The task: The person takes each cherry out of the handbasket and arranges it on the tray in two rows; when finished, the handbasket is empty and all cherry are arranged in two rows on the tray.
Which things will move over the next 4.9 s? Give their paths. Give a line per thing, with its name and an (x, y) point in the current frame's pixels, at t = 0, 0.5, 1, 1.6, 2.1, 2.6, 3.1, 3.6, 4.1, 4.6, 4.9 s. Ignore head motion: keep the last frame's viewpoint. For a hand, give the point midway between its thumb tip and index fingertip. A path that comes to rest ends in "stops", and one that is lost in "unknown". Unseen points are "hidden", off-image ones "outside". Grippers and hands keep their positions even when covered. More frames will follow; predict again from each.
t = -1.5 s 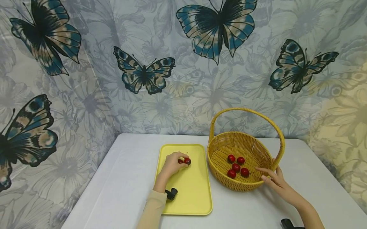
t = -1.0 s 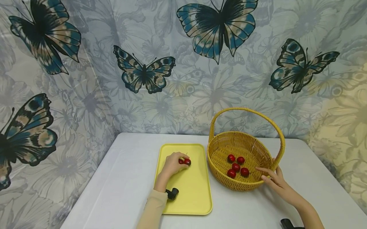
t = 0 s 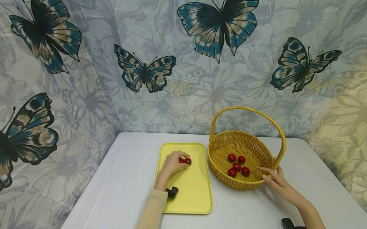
red cherry: (232, 173) (232, 173) (232, 173) (232, 173) (232, 173) (232, 173) (232, 173) (233, 174) (235, 173) (237, 168) (237, 163)
left hand: (195, 161) (200, 159) (212, 163) (225, 166) (236, 167) (239, 172) (239, 174) (239, 175) (243, 174) (245, 168) (244, 164)

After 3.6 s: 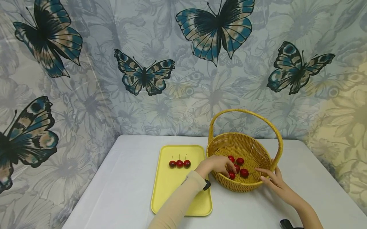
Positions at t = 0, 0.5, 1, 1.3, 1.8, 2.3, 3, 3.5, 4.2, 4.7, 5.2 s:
red cherry: (232, 176) (234, 174) (236, 169) (235, 165) (231, 161) (223, 159) (208, 157) (199, 155) (196, 157) (195, 159) (195, 162)
left hand: (238, 176) (241, 175) (243, 169) (242, 165) (238, 161) (232, 160) (216, 159) (205, 154) (202, 156) (202, 159) (202, 162)

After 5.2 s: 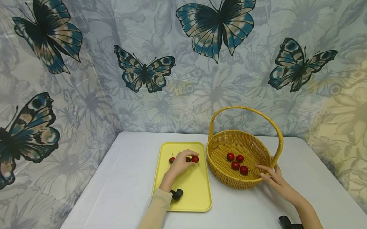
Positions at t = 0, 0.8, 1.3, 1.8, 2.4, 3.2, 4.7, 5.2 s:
left hand: (203, 159) (203, 160) (203, 161) (204, 161) (206, 157) (225, 156) (236, 156) (238, 157)

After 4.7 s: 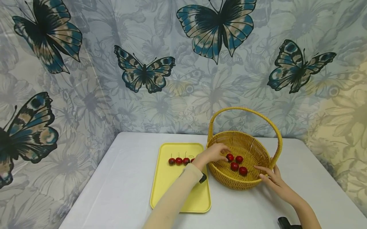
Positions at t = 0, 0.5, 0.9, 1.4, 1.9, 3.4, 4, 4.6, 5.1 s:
red cherry: (229, 158) (229, 158) (231, 159) (231, 158) (231, 159) (233, 155) (224, 155) (213, 160) (198, 162)
left hand: (235, 157) (237, 158) (237, 159) (237, 161) (237, 160) (239, 155) (230, 156) (219, 162) (204, 164)

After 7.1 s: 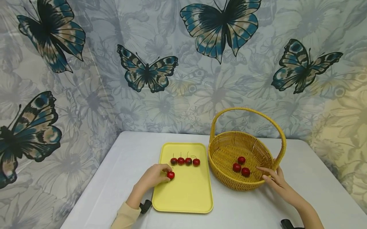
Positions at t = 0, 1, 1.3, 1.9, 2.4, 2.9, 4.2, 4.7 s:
left hand: (176, 176) (177, 174) (177, 173) (177, 172) (180, 172) (188, 177) (206, 181) (226, 173)

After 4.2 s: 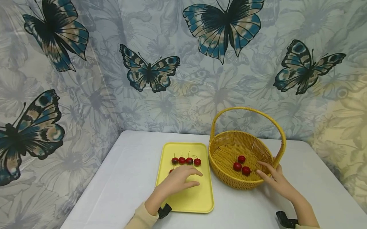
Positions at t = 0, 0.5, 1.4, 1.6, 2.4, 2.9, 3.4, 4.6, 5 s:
left hand: (206, 181) (227, 174) (247, 166) (248, 165) (245, 167) (246, 168) (247, 166) (245, 165) (239, 168)

